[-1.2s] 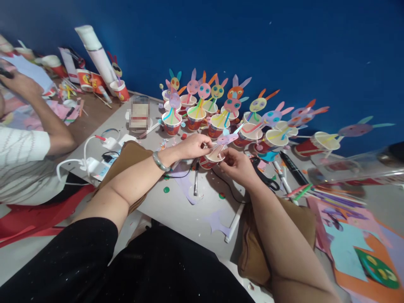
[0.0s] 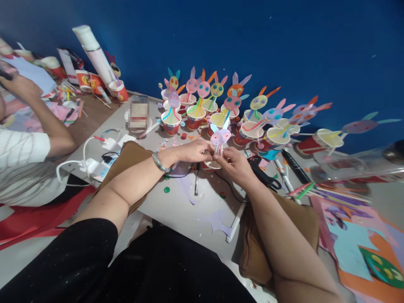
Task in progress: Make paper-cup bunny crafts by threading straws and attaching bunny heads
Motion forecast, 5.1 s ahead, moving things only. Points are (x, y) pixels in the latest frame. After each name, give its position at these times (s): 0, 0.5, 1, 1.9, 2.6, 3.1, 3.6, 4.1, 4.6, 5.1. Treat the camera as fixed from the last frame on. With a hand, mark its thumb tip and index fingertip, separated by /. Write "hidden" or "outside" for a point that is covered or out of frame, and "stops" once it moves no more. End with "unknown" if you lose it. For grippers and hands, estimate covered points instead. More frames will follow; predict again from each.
red paper cup with lilac bunny head on straws: (212, 159) (214, 160) (215, 161) (214, 160) (216, 159) (217, 159) (216, 162) (219, 162) (222, 152) (223, 148)
left hand: (212, 158)/(214, 162) (213, 167)/(217, 162) (208, 169)/(210, 163) (205, 164)/(208, 153) (207, 164)/(205, 152) (210, 163)/(206, 153) (210, 162)/(206, 158) (208, 163)/(205, 158) (213, 156)/(206, 152) (217, 151)/(211, 148)
right hand: (213, 154)/(217, 162) (217, 156)/(215, 157) (219, 161)/(220, 163) (216, 159)/(215, 160) (213, 157)/(216, 161) (214, 156)/(218, 161) (215, 158)/(215, 154) (229, 168)/(237, 165) (227, 168)/(234, 152) (227, 154)/(229, 154)

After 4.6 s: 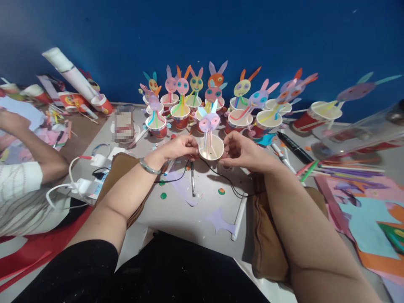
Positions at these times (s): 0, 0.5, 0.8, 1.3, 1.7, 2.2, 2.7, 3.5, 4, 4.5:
red paper cup with lilac bunny head on straws: (210, 148) (211, 143) (213, 144) (210, 147) (210, 144) (205, 144) stops
left hand: (203, 153)/(196, 150) (206, 147)/(200, 146) (204, 151)/(199, 148) (214, 153)/(210, 146) (213, 144)/(206, 148) (210, 138)/(201, 148) (209, 138)/(203, 146) (202, 141)/(201, 142) (197, 145)/(201, 136) (202, 145)/(201, 133)
right hand: (217, 164)/(223, 146) (215, 149)/(219, 148) (215, 152)/(221, 156) (210, 156)/(219, 162) (211, 150)/(216, 141) (206, 151)/(213, 143) (210, 144)/(211, 142) (211, 144)/(217, 147) (213, 148)/(220, 151) (208, 150)/(217, 143)

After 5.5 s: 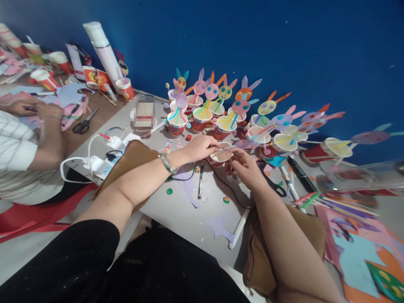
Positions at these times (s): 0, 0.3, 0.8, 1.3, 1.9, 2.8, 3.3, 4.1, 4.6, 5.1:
red paper cup with lilac bunny head on straws: (221, 154) (224, 156) (225, 158) (226, 157) (230, 158) (229, 147) (225, 152) (226, 154) (226, 156) (226, 158)
left hand: (217, 149)/(221, 149) (224, 153)/(222, 155) (222, 158)/(225, 145) (217, 149)/(217, 154) (221, 155)/(219, 154) (213, 138)/(208, 137) (217, 150)/(222, 144) (223, 151)/(227, 154) (226, 155)/(229, 144) (223, 150)/(223, 152)
right hand: (228, 163)/(224, 154) (224, 153)/(228, 164) (223, 155)/(226, 162) (226, 156)/(231, 166) (225, 155)/(233, 167) (241, 146)/(243, 147) (230, 151)/(235, 155) (228, 154)/(236, 150) (231, 153)/(234, 158) (232, 156)/(234, 155)

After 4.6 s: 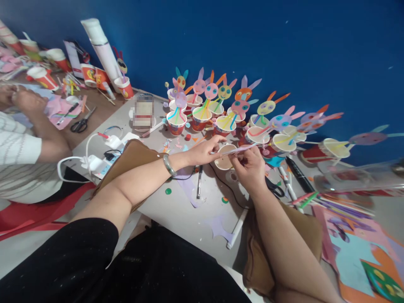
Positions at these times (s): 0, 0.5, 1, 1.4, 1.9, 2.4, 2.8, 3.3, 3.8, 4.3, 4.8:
red paper cup with lilac bunny head on straws: (225, 157) (225, 158) (227, 157) (225, 158) (225, 158) (227, 159) (235, 156) (242, 157) (244, 165) (244, 163) (244, 161)
left hand: (225, 155)/(228, 144) (222, 150)/(222, 152) (226, 146)/(228, 153) (228, 144)/(226, 152) (227, 146)/(231, 152) unknown
right hand: (230, 153)/(233, 158) (231, 156)/(233, 155) (233, 155)/(235, 154) (231, 158)/(232, 156) (230, 158)/(231, 156) (228, 157)/(230, 162) (237, 153)/(243, 159) (244, 155)/(246, 152) (240, 168)/(237, 165) (239, 166)/(242, 164) (241, 162)/(243, 159)

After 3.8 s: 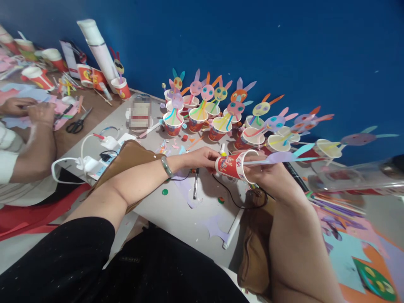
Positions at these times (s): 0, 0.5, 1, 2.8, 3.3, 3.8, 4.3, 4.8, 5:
right hand: (235, 168)/(232, 165) (234, 166)/(236, 164) (235, 162)/(238, 160) (225, 168)/(229, 172) (229, 170)/(229, 171) unknown

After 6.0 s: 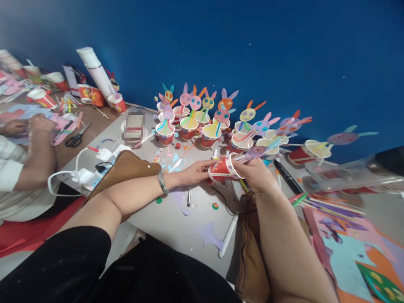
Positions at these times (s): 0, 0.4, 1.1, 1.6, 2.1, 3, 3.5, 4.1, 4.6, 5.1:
red paper cup with lilac bunny head on straws: (226, 167) (228, 166) (226, 163) (222, 151) (222, 149) (219, 147) (225, 155) (228, 168) (229, 169) (229, 173)
left hand: (222, 177)/(229, 163) (223, 175)/(229, 163) (223, 172)/(227, 165) (216, 167)/(220, 157) (218, 165)/(224, 149) (215, 163)/(221, 151) (218, 170)/(227, 154) (221, 175)/(229, 161) (218, 174)/(227, 160) (219, 176)/(228, 165)
right hand: (222, 160)/(225, 163) (226, 157)/(228, 156) (234, 148)/(231, 153) (240, 149)/(243, 149) (233, 152)/(237, 152) (244, 149)/(249, 153) (243, 152)/(247, 147) (225, 163)/(226, 160) (225, 165)/(225, 160) (221, 167)/(223, 166)

